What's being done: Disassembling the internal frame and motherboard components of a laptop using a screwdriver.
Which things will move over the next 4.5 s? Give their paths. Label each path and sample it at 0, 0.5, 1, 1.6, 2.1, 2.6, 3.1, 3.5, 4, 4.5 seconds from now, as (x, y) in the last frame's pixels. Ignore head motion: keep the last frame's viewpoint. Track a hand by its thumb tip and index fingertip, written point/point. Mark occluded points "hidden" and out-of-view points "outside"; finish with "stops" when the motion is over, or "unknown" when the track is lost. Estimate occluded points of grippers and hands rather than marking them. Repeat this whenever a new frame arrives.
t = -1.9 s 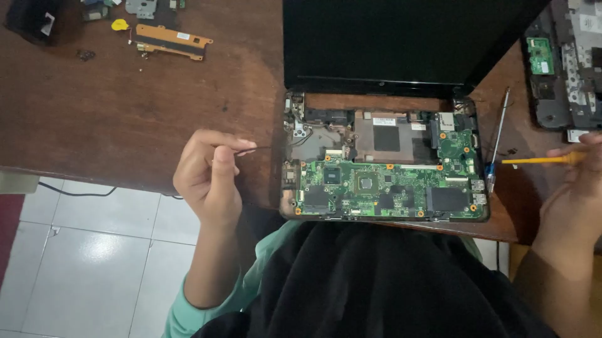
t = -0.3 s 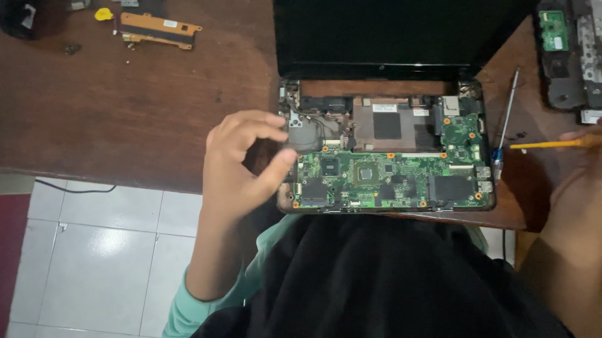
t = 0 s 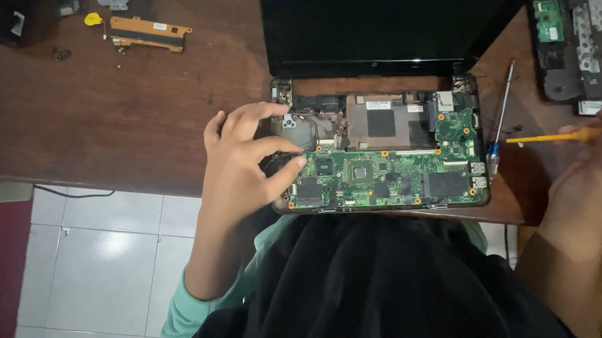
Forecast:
yellow screwdriver with red cap: (581, 135) (587, 136) (591, 138) (601, 132) (588, 132) (582, 133) (582, 133) (584, 132) (601, 134) (590, 135)
thin black laptop cable: (313, 137) (301, 136) (275, 123) (317, 126) (317, 126) (312, 134) (298, 136) (274, 128) (276, 129) (290, 160)
left hand: (302, 160)/(299, 160) (279, 138)/(282, 142) (241, 130)/(252, 155) (238, 137)/(248, 106) (277, 153)/(275, 122) (298, 154)/(299, 159) (265, 137)/(267, 158) (228, 132)/(252, 122) (261, 131)/(256, 131) (287, 170)/(301, 173)
right hand: (600, 131)/(593, 117) outside outside outside outside outside/(595, 116) outside/(595, 114) outside/(597, 110) outside outside

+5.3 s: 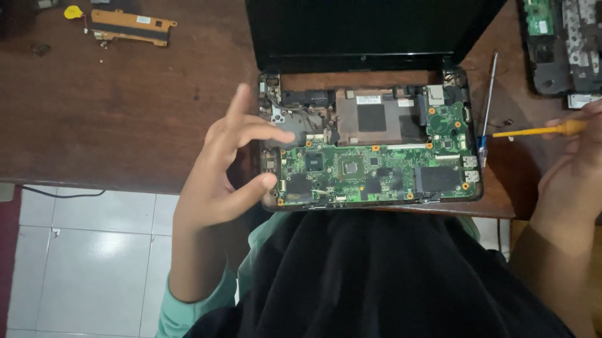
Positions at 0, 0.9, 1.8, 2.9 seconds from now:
yellow screwdriver with red cap: (571, 128) (581, 108) (487, 128) (488, 131)
thin black laptop cable: (303, 124) (299, 136) (301, 134) (323, 122)
left hand: (278, 174)/(250, 94) (287, 153)/(293, 150) (291, 152)/(280, 157) outside
right hand: (597, 119)/(584, 108) (589, 124)/outside (479, 142)/(479, 129) (486, 141)/(476, 131)

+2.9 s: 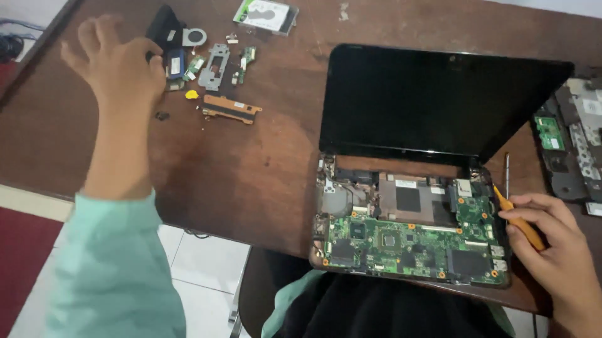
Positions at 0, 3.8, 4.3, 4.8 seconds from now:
yellow screwdriver with red cap: (515, 215) (535, 202) stops
left hand: (155, 65)/(157, 56) (174, 125)/(163, 112) (319, 200)/(310, 191) (366, 253)/(341, 201)

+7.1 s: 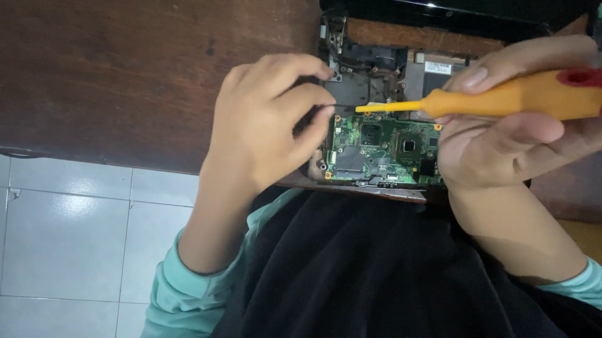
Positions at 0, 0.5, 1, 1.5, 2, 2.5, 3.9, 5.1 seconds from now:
yellow screwdriver with red cap: (484, 100) (454, 97) (448, 96) (391, 46) (393, 47) (394, 44) (404, 63) (417, 59)
thin black laptop cable: (342, 106) (313, 80) (327, 111) (329, 109) (327, 109) (338, 113) (340, 117) (335, 116)
left hand: (324, 107)/(325, 107) (280, 78)/(280, 69) (324, 117)/(320, 113) (321, 112)/(320, 114) (323, 115)/(320, 102) (320, 110)/(331, 113) (333, 104)/(328, 120) (337, 119)/(337, 108)
right hand: (556, 144)/(601, 77) (472, 132)/(542, 44) (452, 131)/(520, 53) (342, 53)/(417, 38) (367, 65)/(359, 30) (407, 35)/outside (370, 80)/(386, 21) (416, 50)/(395, 13)

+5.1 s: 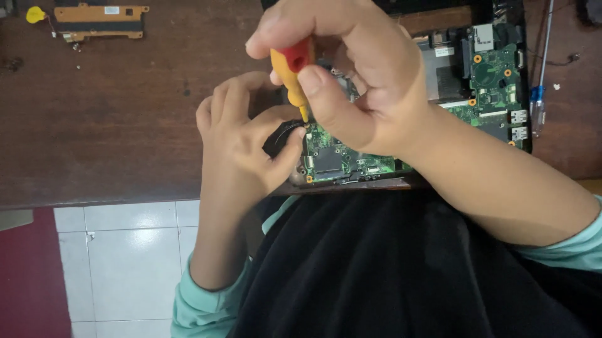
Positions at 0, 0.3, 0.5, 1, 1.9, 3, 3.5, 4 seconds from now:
yellow screwdriver with red cap: (294, 75) (310, 67) (317, 63) (302, 75) (296, 79) (321, 80) (317, 66) (311, 65)
left hand: (300, 127)/(298, 117) (304, 128)/(297, 114) (304, 129)/(297, 117) (297, 126)/(293, 121) (300, 133)/(292, 119) (281, 128)/(257, 155) (289, 108)/(264, 135) (276, 125)/(247, 155)
right hand: (302, 64)/(272, 40) (278, 97)/(314, 57) (294, 75)/(335, 27) (288, 90)/(306, 36) (298, 104)/(291, 46) (326, 90)/(311, 43) (294, 83)/(298, 41) (290, 80)/(294, 26)

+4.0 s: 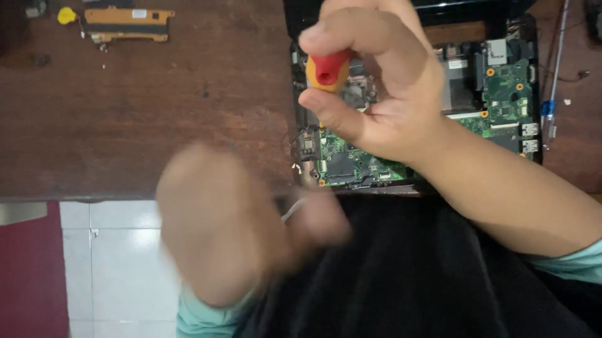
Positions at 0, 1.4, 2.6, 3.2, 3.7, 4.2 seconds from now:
yellow screwdriver with red cap: (326, 77) (321, 101) (322, 85) (319, 78) (318, 83) (320, 86)
left hand: (290, 132)/(260, 161) (315, 139)/(309, 125) (318, 144)/(309, 131) (317, 144)/(309, 132) (318, 143)/(309, 131) (318, 143)/(311, 127)
right hand: (306, 91)/(313, 41) (303, 128)/(309, 80) (349, 79)/(320, 41) (340, 78)/(322, 29) (323, 82)/(311, 33) (311, 109)/(314, 52)

